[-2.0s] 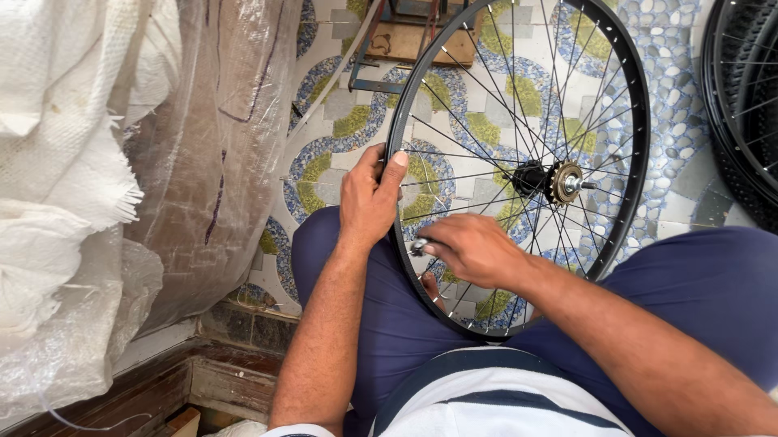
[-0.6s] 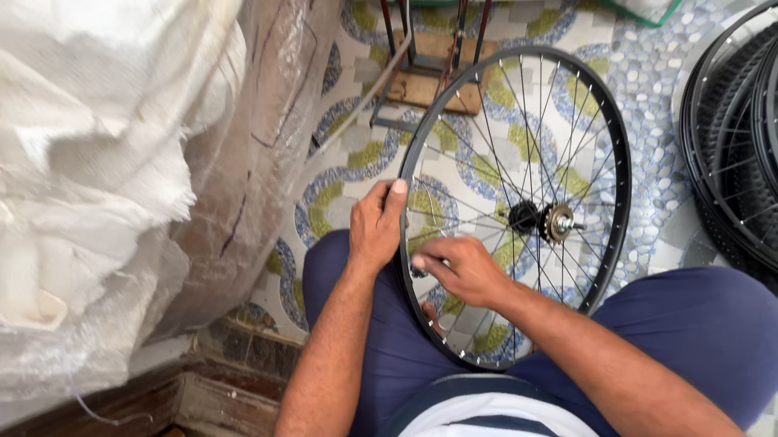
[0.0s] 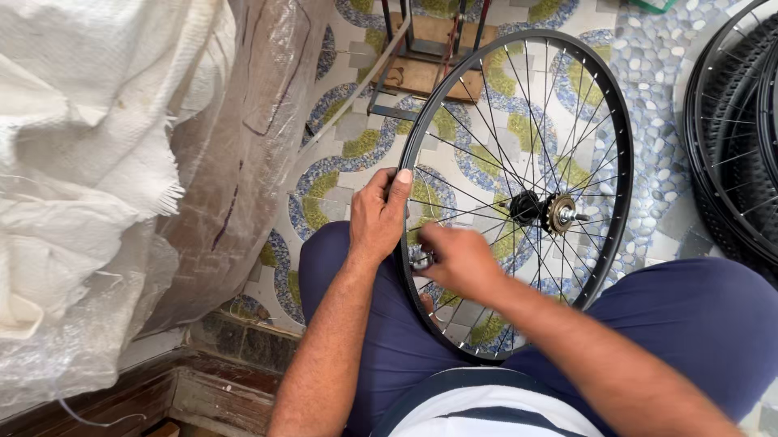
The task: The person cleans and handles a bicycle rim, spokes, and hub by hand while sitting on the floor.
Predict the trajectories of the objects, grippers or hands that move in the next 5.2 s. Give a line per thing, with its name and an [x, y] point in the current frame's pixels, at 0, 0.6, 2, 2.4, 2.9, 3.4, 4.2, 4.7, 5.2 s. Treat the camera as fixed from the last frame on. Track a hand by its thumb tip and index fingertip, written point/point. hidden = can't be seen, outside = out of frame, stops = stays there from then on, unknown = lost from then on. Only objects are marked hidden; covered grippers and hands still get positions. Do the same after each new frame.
black spoked bicycle wheel: [519, 200] [519, 198] [517, 194] [515, 194] [516, 195] [516, 197] [518, 200] [551, 188] [529, 199]
small round metal spoke wrench: [421, 257] [419, 265] [421, 265] [421, 262] [417, 264] [421, 264] [457, 220] [439, 233] [427, 248]
left hand: [408, 174]/[405, 179] [409, 176]/[404, 180] [417, 172]/[409, 178] [418, 172]/[410, 178] [415, 172]/[409, 178] [414, 172]/[408, 179] [410, 177]/[405, 185] [424, 192]/[412, 206] [430, 160]/[421, 162]
right hand: [420, 270]/[425, 243] [424, 272]/[425, 258] [430, 271]/[429, 254] [429, 269]/[431, 248] [425, 264]/[425, 259] [422, 278]/[426, 254] [448, 231]/[459, 207] [435, 226]/[429, 227] [423, 268]/[422, 238]

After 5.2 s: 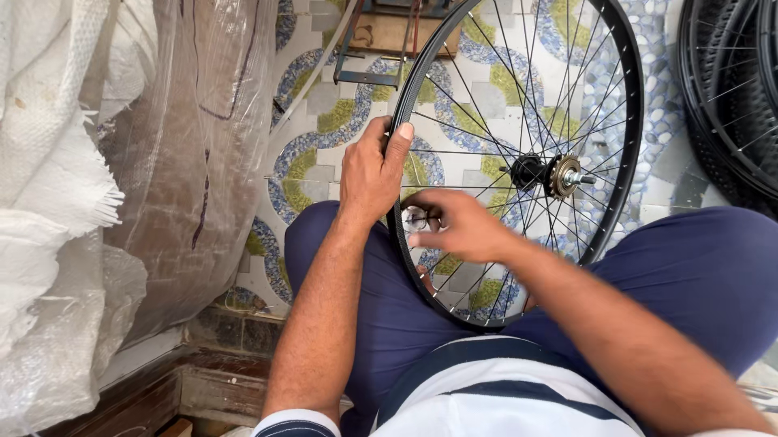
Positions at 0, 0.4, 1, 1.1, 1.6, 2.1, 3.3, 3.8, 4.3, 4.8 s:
black spoked bicycle wheel: [520, 158] [521, 158] [526, 165] [527, 161] [537, 161] [535, 167] [529, 162] [528, 166] [526, 155] [527, 162]
small round metal spoke wrench: [416, 221] [417, 223] [424, 222] [418, 224] [429, 219] [433, 226] [423, 227] stops
left hand: [407, 127]/[399, 129] [410, 130]/[400, 131] [416, 134]/[406, 136] [416, 132]/[405, 134] [417, 124]/[408, 127] [410, 127]/[407, 135] [412, 134]/[407, 146] [412, 137]/[407, 145] [406, 138]/[401, 148] [413, 141]/[407, 151]
right hand: [414, 243]/[410, 212] [414, 244]/[410, 212] [418, 243]/[421, 220] [423, 230]/[428, 219] [434, 230]/[432, 211] [434, 240]/[432, 217] [420, 242]/[409, 218] [430, 239]/[424, 225] [421, 242]/[425, 219] [427, 249]/[421, 227]

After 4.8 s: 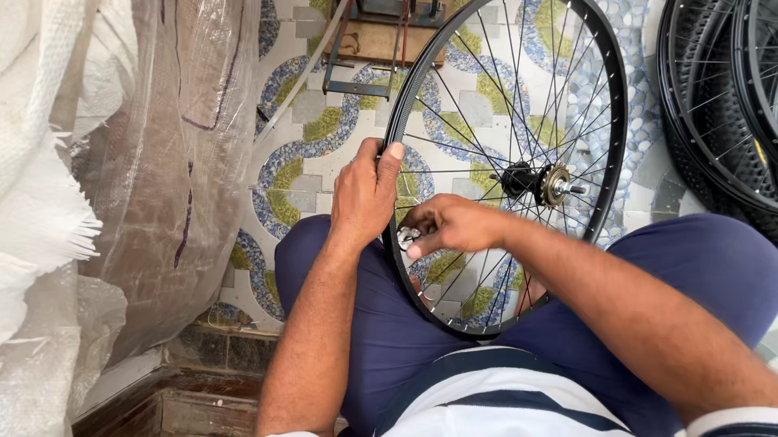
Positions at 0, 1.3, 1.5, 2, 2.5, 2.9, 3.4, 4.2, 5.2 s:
small round metal spoke wrench: [408, 238] [408, 241] [411, 232] [410, 234] [405, 238] [408, 244] [402, 244] [402, 239] [411, 263]
left hand: [396, 148]/[390, 157] [395, 140]/[387, 148] [398, 142]/[389, 151] [398, 140]/[391, 153] [394, 136]/[385, 148] [396, 146]/[382, 159] [391, 147]/[383, 161] [390, 147]/[384, 157] [419, 96]/[397, 100]
right hand: [412, 255]/[406, 233] [422, 247]/[419, 232] [411, 252]/[404, 230] [418, 246]/[413, 233] [405, 248]/[409, 231] [422, 251]/[419, 236] [410, 239]/[415, 236] [409, 238]/[411, 231] [411, 273]/[418, 255]

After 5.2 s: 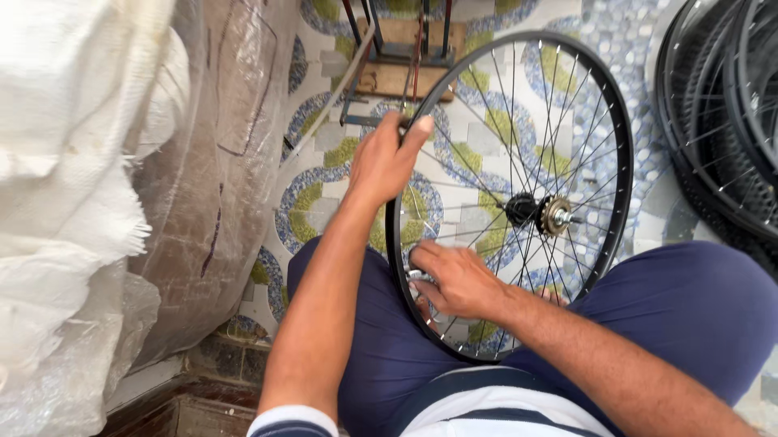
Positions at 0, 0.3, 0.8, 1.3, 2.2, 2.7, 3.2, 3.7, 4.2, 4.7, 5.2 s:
black spoked bicycle wheel: [513, 200] [519, 197] [514, 193] [510, 188] [505, 185] [501, 182] [502, 188] [498, 182] [497, 184] [499, 184] [511, 184]
small round metal spoke wrench: [418, 277] [436, 288] [413, 254] [414, 254] [419, 258] [417, 254] [416, 256] [411, 261] [418, 255] [423, 238] [413, 212]
left hand: [425, 123]/[407, 127] [419, 148]/[406, 143] [399, 166]/[393, 169] [398, 164]/[397, 176] [401, 166]/[394, 173] [400, 161]/[394, 170] [403, 165]/[396, 173] [399, 164]/[392, 174] [396, 162]/[390, 174] [392, 163]/[389, 176] [394, 172]/[385, 193]
right hand: [418, 287]/[424, 270] [435, 296]/[434, 278] [410, 249]/[410, 243] [418, 260]/[425, 250] [424, 275]/[430, 245] [420, 277]/[424, 249] [418, 270]/[408, 247] [420, 256]/[408, 232] [415, 273]/[418, 246] [420, 246]/[420, 234] [410, 224]/[414, 205]

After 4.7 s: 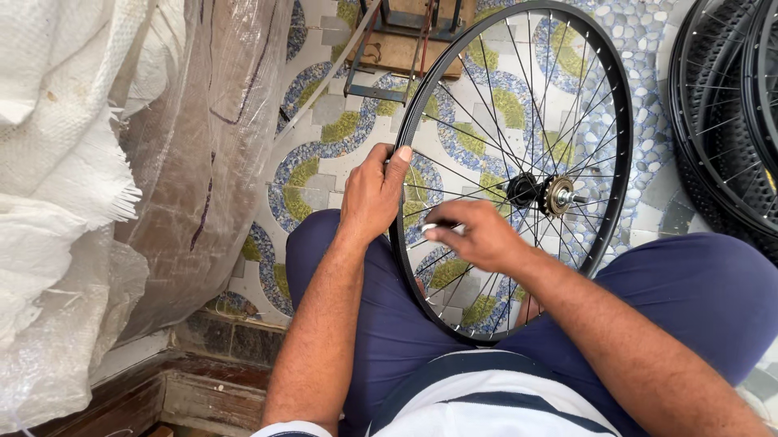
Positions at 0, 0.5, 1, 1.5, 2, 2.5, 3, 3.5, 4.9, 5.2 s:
black spoked bicycle wheel: [515, 178] [529, 179] [505, 219] [435, 176] [468, 199] [497, 203] [501, 196] [494, 204] [485, 226] [495, 226]
small round metal spoke wrench: [430, 228] [424, 201] [412, 232] [367, 206] [399, 227] [390, 257] [394, 260] [389, 273] [382, 297] [399, 310]
left hand: [406, 148]/[400, 161] [407, 158]/[395, 178] [405, 151]/[395, 169] [351, 128]/[332, 126] [408, 156]/[385, 147] [415, 139]/[386, 133] [408, 145]/[378, 150] [400, 145]/[363, 166] [400, 138]/[369, 150] [399, 157]/[372, 144]
right hand: [427, 237]/[427, 224] [419, 213]/[425, 194] [407, 252]/[398, 223] [365, 213]/[368, 202] [409, 231]/[391, 208] [395, 273]/[394, 247] [398, 284]/[391, 249] [397, 288]/[377, 250] [385, 315]/[386, 293] [399, 325]/[400, 307]

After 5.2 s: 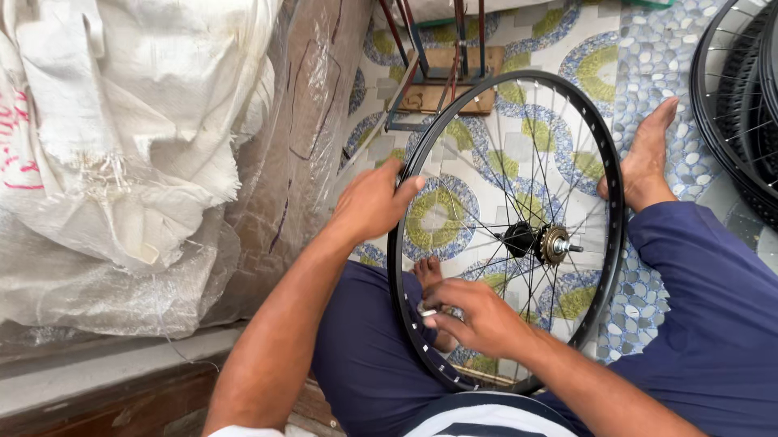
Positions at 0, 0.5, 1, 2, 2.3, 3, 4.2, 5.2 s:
black spoked bicycle wheel: [511, 234] [509, 243] [505, 238] [504, 220] [501, 217] stops
small round metal spoke wrench: [428, 311] [413, 292] [415, 290] [421, 282] [415, 280] hidden [417, 278] [419, 271]
left hand: [419, 179]/[401, 173] [405, 187]/[394, 207] [413, 193]/[398, 210] [422, 188]/[397, 203] [421, 187]/[397, 197] [422, 187]/[396, 203] [420, 186]/[395, 202] [422, 183]/[398, 196]
right hand: [428, 324]/[429, 309] [418, 295]/[416, 289] [420, 302]/[419, 290] [421, 302]/[415, 266] [422, 290]/[419, 270] [412, 276]/[416, 270] [422, 286]/[419, 274] [420, 290]/[412, 265]

